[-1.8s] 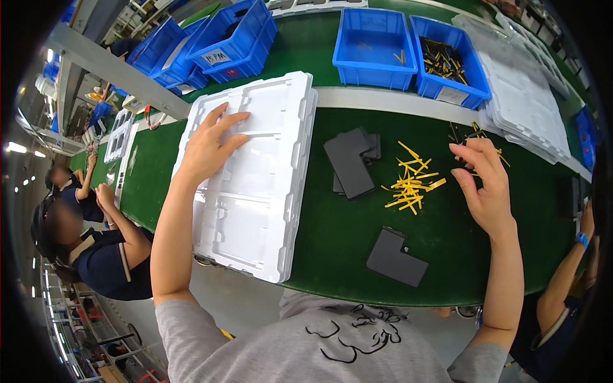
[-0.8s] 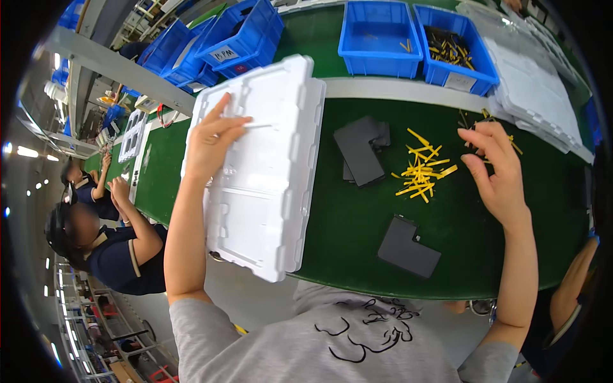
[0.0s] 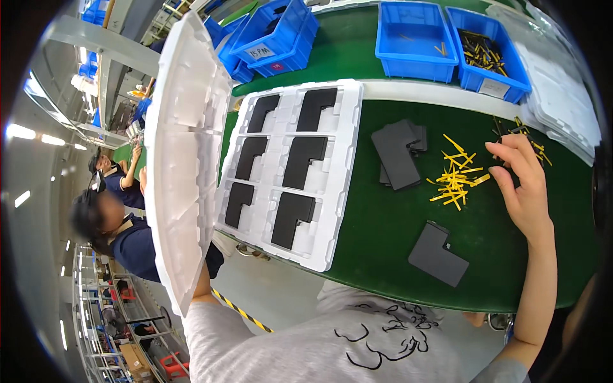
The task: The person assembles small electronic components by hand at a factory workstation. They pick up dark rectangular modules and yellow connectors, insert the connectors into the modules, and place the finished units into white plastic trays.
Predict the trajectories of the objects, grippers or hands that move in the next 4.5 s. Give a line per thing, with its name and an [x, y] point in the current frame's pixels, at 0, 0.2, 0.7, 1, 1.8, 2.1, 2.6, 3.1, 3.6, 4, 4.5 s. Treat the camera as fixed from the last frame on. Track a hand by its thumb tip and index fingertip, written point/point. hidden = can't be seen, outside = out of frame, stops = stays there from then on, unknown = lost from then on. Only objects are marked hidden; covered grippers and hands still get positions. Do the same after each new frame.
white plastic tray: [184, 158] [214, 164] [167, 211] [196, 214] [289, 166] [285, 169] [290, 161] stops
dark L-shaped module: [437, 256] [437, 256] [437, 256] [437, 256] [437, 256] [437, 256] [437, 256] [435, 254] [434, 205] stops
thin black and yellow strip: hidden hidden hidden hidden hidden hidden hidden [467, 149] [443, 176] [435, 176] [438, 174]
left hand: [180, 164]/[184, 150] [200, 158]/[207, 145] [172, 207]/[180, 196] [183, 214]/[195, 203] [292, 128]/[288, 125] [293, 133]/[291, 130] [297, 125]/[300, 110] [411, 259]/[430, 216] [425, 198]/[420, 190] [426, 201]/[422, 192] [425, 196]/[424, 186]
right hand: [496, 170]/[493, 148] [453, 156]/[447, 136] [223, 110]/[198, 88] [238, 88]/[214, 88] [419, 64]/[401, 38] [489, 136]/[482, 105] [483, 140]/[478, 127] [471, 149]/[466, 139] [454, 180]/[450, 174] [443, 184]/[440, 180] [444, 179]/[445, 188]

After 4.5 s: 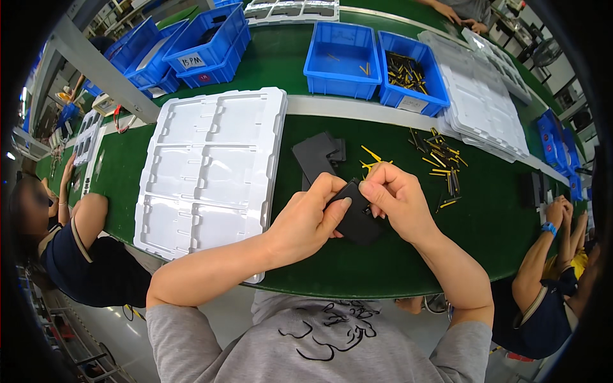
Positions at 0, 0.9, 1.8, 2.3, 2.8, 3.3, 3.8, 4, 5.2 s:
dark L-shaped module: [354, 213] [330, 182] [236, 117] stops
stack of dark L-shaped modules: hidden hidden [509, 224] [389, 256] [368, 257] [357, 264] stops
dark L-shaped module: hidden hidden hidden hidden hidden [357, 262] [357, 260] [363, 258] [366, 196]
thin black and yellow strip: hidden hidden hidden hidden hidden hidden [429, 172] [428, 171] [380, 189]
left hand: [346, 201]/[344, 192] [297, 162]/[299, 130] [235, 104]/[226, 92] [226, 109]/[221, 88] [231, 117]/[223, 90] [303, 221]/[313, 180] [340, 275]/[347, 233] [351, 263]/[353, 233] [371, 189]/[367, 190]
right hand: [363, 185]/[364, 193] [504, 165]/[525, 159] [495, 240]/[522, 214] [393, 273]/[418, 217] [378, 275]/[387, 218] [450, 184]/[448, 168] [439, 170]/[444, 169] [435, 170]/[439, 166] [390, 190]/[387, 185]

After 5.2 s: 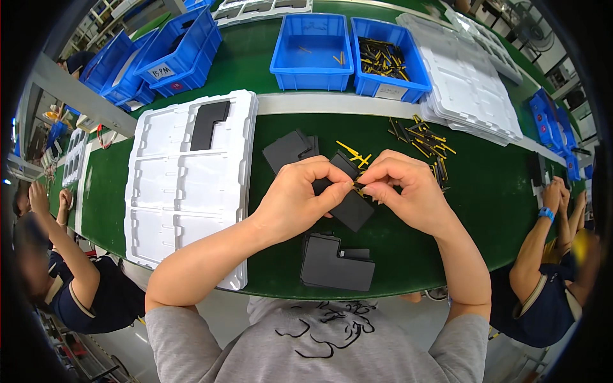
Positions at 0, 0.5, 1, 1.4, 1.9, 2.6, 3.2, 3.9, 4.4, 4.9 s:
dark L-shaped module: [343, 194] [348, 188] [351, 188] [350, 187] [344, 184] [230, 104] [168, 128] [161, 129] stops
thin black and yellow strip: [357, 186] [369, 159] [356, 160] [354, 160] hidden hidden hidden hidden hidden hidden
thin black and yellow strip: hidden hidden hidden hidden hidden [418, 171] [415, 156] [398, 162] [371, 174] [357, 182]
left hand: [347, 187]/[344, 188] [342, 184]/[343, 161] [342, 186]/[339, 171] [344, 184]/[338, 171] [335, 173]/[341, 140] [214, 91]/[222, 62] [161, 114]/[156, 114] [239, 123]/[235, 94] [256, 119]/[260, 101] [342, 184]/[341, 182]
right hand: [369, 187]/[364, 181] [375, 158]/[370, 150] [364, 166]/[361, 160] [362, 166]/[360, 164] [366, 164]/[355, 158] [427, 168]/[434, 163] [417, 157]/[419, 154] [404, 164]/[404, 159] [383, 176]/[377, 168] [367, 183]/[368, 179]

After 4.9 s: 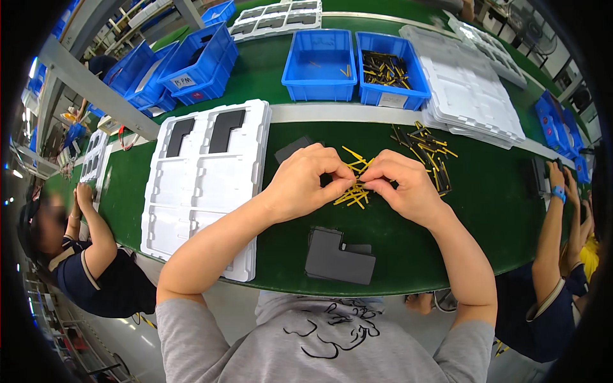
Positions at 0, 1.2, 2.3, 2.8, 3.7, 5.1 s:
dark L-shaped module: [338, 258] [338, 258] [349, 188] [350, 190] [342, 190] [173, 173]
thin black and yellow strip: [358, 182] [378, 162] [355, 162] [355, 164] hidden hidden
left hand: [344, 184]/[343, 182] [326, 238]/[335, 197] [351, 188]/[342, 177] [351, 188]/[343, 177] [342, 168]/[346, 143] [164, 149]/[162, 143]
right hand: [368, 183]/[368, 179] [382, 165]/[378, 156] [361, 169]/[358, 165] [360, 167]/[360, 174] [366, 169]/[359, 161] [405, 162]/[398, 159]

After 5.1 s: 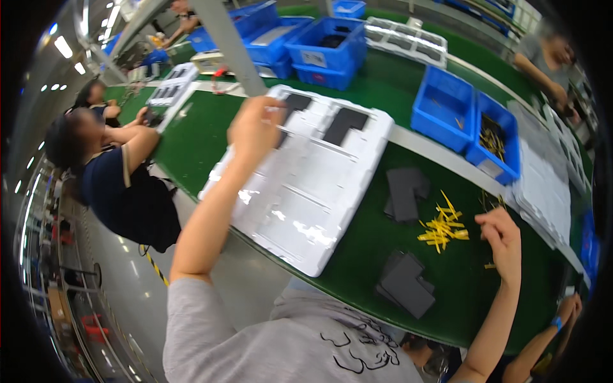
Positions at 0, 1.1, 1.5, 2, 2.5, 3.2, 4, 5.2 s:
dark L-shaped module: [405, 284] [405, 284] [405, 284] [405, 284] [405, 284] [405, 284] [410, 286] [447, 241]
thin black and yellow strip: hidden [455, 243] [453, 239] [457, 229] [450, 235] [473, 252] [479, 229] [455, 222]
left hand: [278, 110]/[278, 103] [446, 235]/[442, 235] [443, 237]/[440, 232] [435, 234]/[435, 232] [437, 231]/[435, 231] [422, 243]/[431, 233] [384, 286]/[412, 259] [443, 236]/[443, 223]
right hand: [485, 228]/[480, 223] [455, 252]/[456, 231] [456, 241]/[458, 235] [467, 232]/[470, 229] [451, 246]/[458, 236] [472, 256]/[480, 254] [483, 236]/[482, 228] [457, 227]/[457, 224]

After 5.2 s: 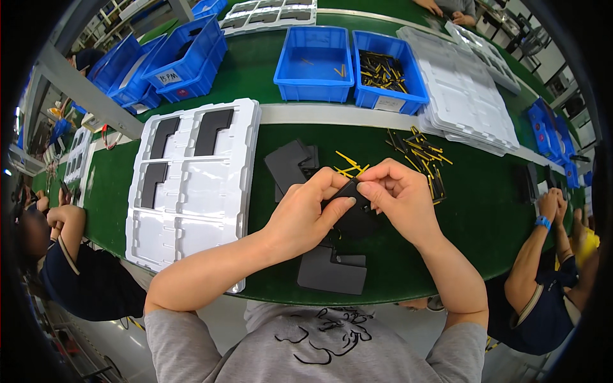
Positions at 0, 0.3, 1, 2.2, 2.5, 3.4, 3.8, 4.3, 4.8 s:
dark L-shaped module: [352, 206] [352, 206] [340, 207] [347, 203] [261, 141] [155, 227] [147, 238] stops
dark L-shaped module: [329, 271] [329, 271] [329, 271] [329, 271] [329, 271] [329, 271] [329, 271] [348, 244] [353, 202]
thin black and yellow strip: hidden hidden hidden hidden [409, 162] [400, 180] [384, 177] [376, 180] [359, 174]
left hand: [348, 201]/[343, 187] [342, 200]/[348, 173] [335, 184]/[340, 164] [342, 189]/[347, 155] [222, 108]/[228, 92] [149, 219]/[140, 210] [297, 286]/[299, 226] [336, 247]/[337, 223] [353, 196]/[345, 186]
right hand: [361, 184]/[361, 181] [363, 181]/[361, 183] [363, 188]/[361, 178] [363, 171]/[360, 179] [411, 167]/[413, 163] [408, 183]/[402, 177] [388, 179]/[386, 171] [377, 178]/[373, 161] [367, 183]/[362, 176]

